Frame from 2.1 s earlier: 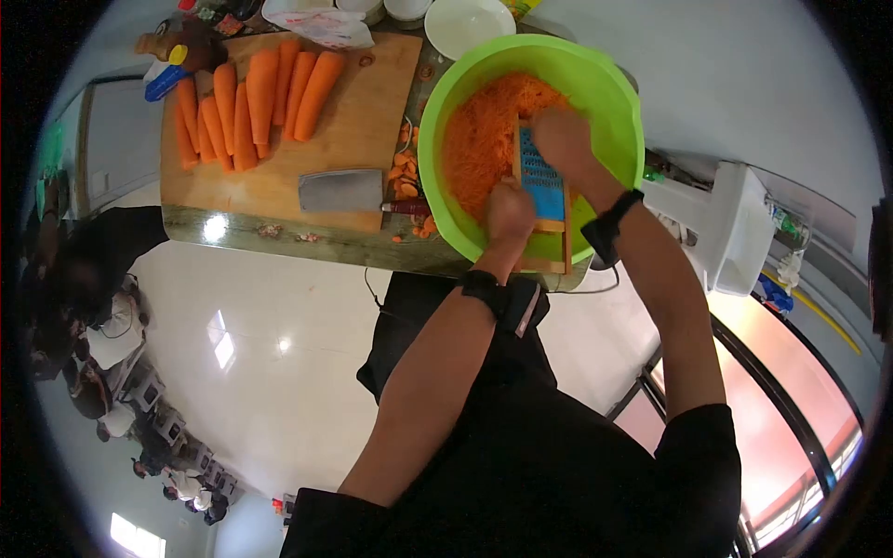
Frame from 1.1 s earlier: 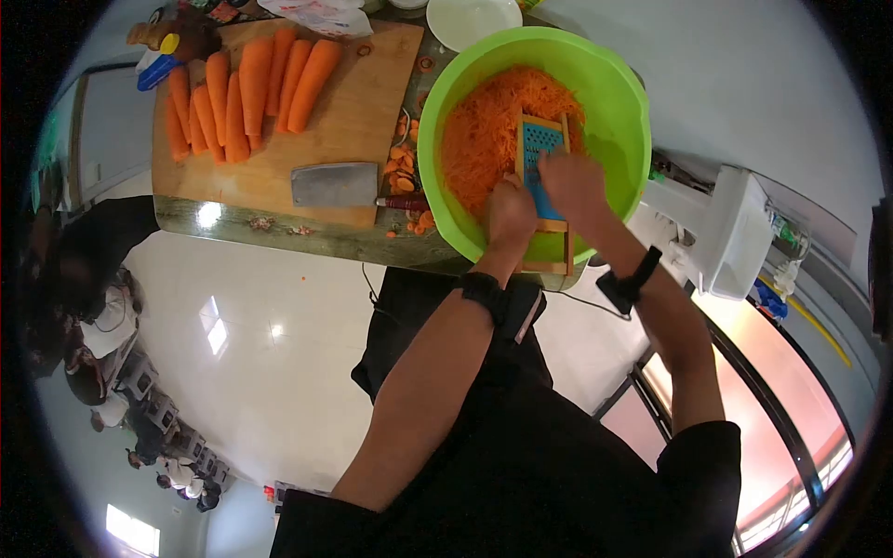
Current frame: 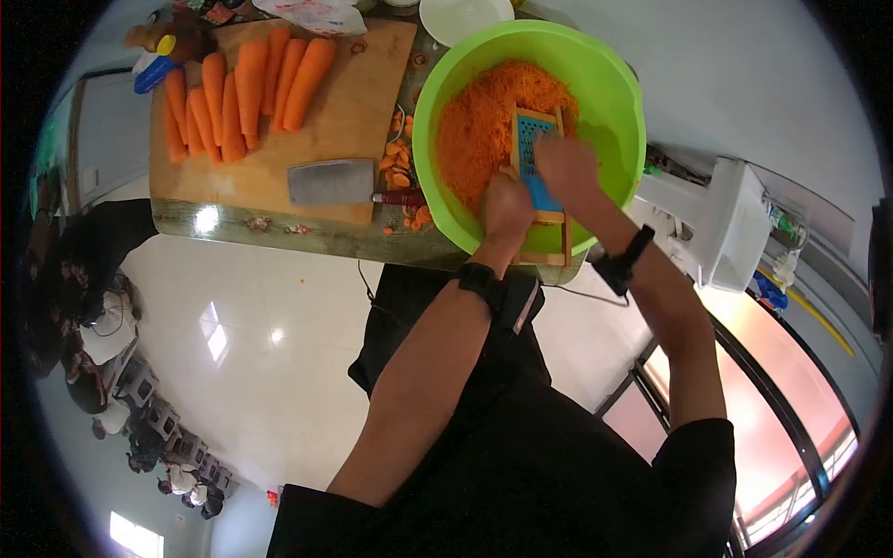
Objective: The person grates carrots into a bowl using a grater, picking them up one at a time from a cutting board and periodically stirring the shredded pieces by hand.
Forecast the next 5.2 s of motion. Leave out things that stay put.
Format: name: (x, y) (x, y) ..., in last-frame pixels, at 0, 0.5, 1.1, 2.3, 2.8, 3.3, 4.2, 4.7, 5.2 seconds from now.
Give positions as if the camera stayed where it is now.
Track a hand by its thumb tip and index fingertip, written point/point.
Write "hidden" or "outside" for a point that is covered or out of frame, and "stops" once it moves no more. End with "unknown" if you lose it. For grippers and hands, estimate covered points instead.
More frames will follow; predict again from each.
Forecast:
short carrot piece: hidden hidden (556, 154) (563, 196) (542, 116) (545, 169) (540, 157) (546, 167) (549, 160)
right hand: (545, 152)/(552, 152) (546, 124)/(550, 128) (553, 150)/(570, 146) (562, 201)/(574, 195) (542, 114)/(555, 115) (545, 177)/(550, 176) (550, 170)/(547, 160) (559, 183)/(560, 169) (547, 154)/(545, 138)

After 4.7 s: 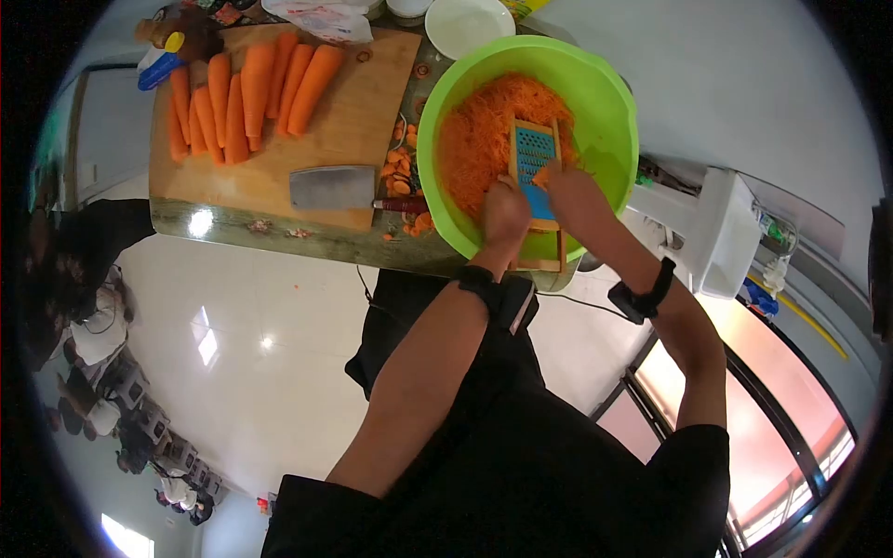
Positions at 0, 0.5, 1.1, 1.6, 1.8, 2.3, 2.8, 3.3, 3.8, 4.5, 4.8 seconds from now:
short carrot piece: (543, 177) (546, 170) (550, 163) (548, 186) (547, 177) (546, 155) (544, 134) (564, 167) (551, 196) hidden hidden
right hand: (555, 192)/(556, 179) (544, 164)/(542, 149) (548, 165)/(560, 165) (548, 195)/(554, 191) (544, 178)/(553, 171) (545, 145)/(550, 138) (553, 133)/(552, 140) (571, 183)/(563, 144) (544, 196)/(559, 184) (532, 139)/(537, 129) (537, 148)/(546, 149)

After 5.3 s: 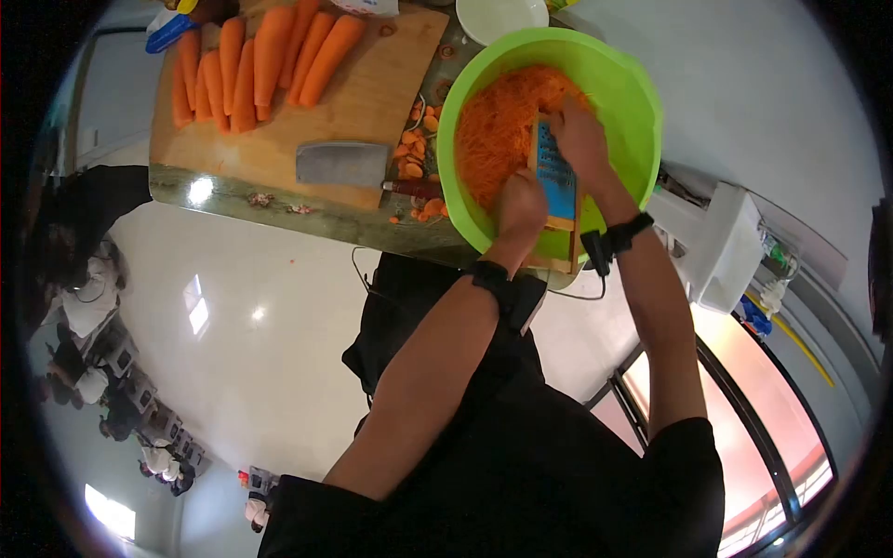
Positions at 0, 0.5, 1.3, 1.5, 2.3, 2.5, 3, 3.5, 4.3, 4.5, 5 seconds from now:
short carrot piece: hidden hidden hidden hidden hidden hidden (594, 170) (600, 198) (606, 243) (605, 252) (614, 269)
left hand: (528, 187)/(523, 183) (524, 167)/(530, 192) (529, 168)/(530, 191) (525, 167)/(531, 193) (526, 167)/(524, 190) (528, 171)/(526, 180) (530, 190)/(520, 184) (528, 185)/(508, 171) (537, 176)/(503, 164) (535, 175)/(504, 168) (531, 172)/(509, 177)
right hand: (555, 113)/(566, 112) (562, 178)/(570, 179) (560, 149)/(571, 141) (563, 178)/(575, 167) (558, 109)/(568, 107) (555, 97)/(565, 98) (607, 164)/(588, 156) (610, 213)/(601, 178) (607, 265)/(617, 224) (602, 279)/(618, 229) (606, 302)/(625, 243)

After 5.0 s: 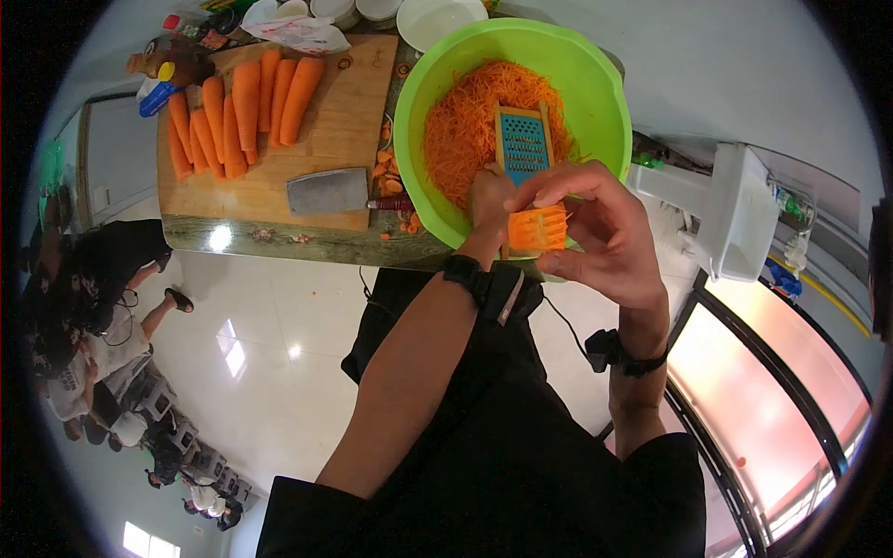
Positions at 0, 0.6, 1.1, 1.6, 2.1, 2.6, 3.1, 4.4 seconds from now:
short carrot piece: (537, 229) (533, 218) (561, 174) (534, 169) hidden hidden hidden hidden
left hand: (502, 167)/(485, 176) (494, 165)/(493, 185) (498, 164)/(502, 188) (491, 162)/(503, 187) (495, 166)/(504, 188) (500, 169)/(503, 185) (502, 177)/(494, 176) (494, 161)/(499, 186)
right hand: (538, 267)/(542, 199) (541, 242)/(530, 186) (562, 171)/(571, 169) (531, 168)/(542, 162) (528, 152)/(539, 147) (520, 124)/(532, 106) (530, 173)/(543, 163) (529, 108)/(535, 101)

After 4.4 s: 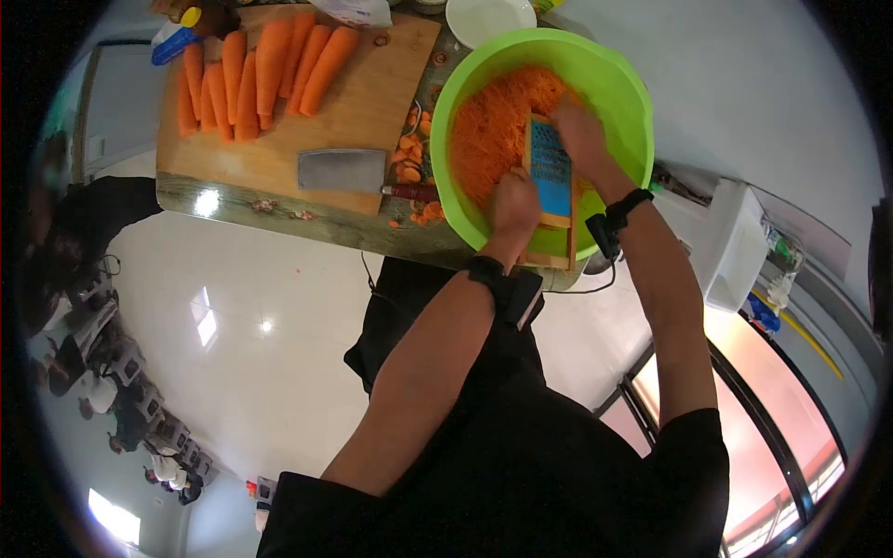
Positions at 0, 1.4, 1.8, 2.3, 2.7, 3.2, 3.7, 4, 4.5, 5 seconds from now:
wooden grater with blue plate: (551, 179) (557, 180) (606, 182) (636, 180) (631, 169) (631, 168) (634, 183) (630, 188) (632, 190) (620, 197)
pile of shredded carrot: (498, 131) (498, 131) (498, 131) (513, 146) (503, 149) (514, 149) (509, 141) stops
left hand: (519, 166)/(519, 191) (442, 93)/(455, 101) (415, 111)/(424, 107) (559, 169)/(558, 137) (509, 157)/(523, 135) (522, 157)/(530, 140) (607, 176)/(618, 157) (603, 174)/(606, 163) (601, 155)/(590, 155) (601, 152)/(585, 168)
right hand: (559, 120)/(565, 114) (581, 227)/(592, 213) (647, 221)/(639, 215) (663, 228)/(650, 219) (656, 210)/(640, 205) (652, 209)/(637, 207) (646, 225)/(623, 222) (639, 230)/(619, 228) (641, 239)/(619, 235) (610, 246)/(597, 244)

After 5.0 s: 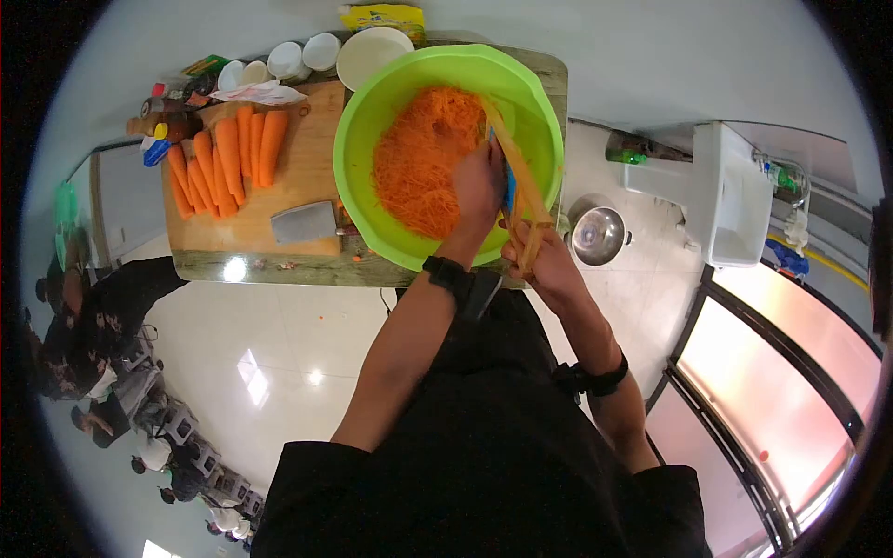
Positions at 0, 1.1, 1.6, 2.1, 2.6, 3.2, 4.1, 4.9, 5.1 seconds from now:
wooden grater with blue plate: (513, 179) (529, 176) (536, 177) (531, 176) (544, 168) (551, 181) (544, 162) (541, 182) (539, 186)
large green plastic bowl: (449, 158) (449, 158) (449, 158) (449, 158) (449, 158) (449, 158) (465, 130) (455, 173) (452, 178)
pile of shredded carrot: (433, 162) (433, 162) (433, 162) (433, 162) (438, 159) (441, 157) (455, 136) (454, 184) (453, 189)
left hand: (497, 142)/(493, 162) (502, 152)/(495, 161) (487, 155)/(480, 161) (505, 156)/(498, 159) (475, 169)/(463, 156) (454, 155)/(450, 117) (449, 158)/(460, 122) (446, 161)/(447, 113) (461, 165)/(462, 115)
right hand: (515, 230)/(505, 232) (539, 223)/(523, 226) (553, 222)/(528, 225) (545, 222)/(521, 227) (563, 223)/(540, 224) (579, 232)/(563, 227) (571, 212)/(555, 210) (562, 254)/(553, 238) (568, 245)/(553, 236)

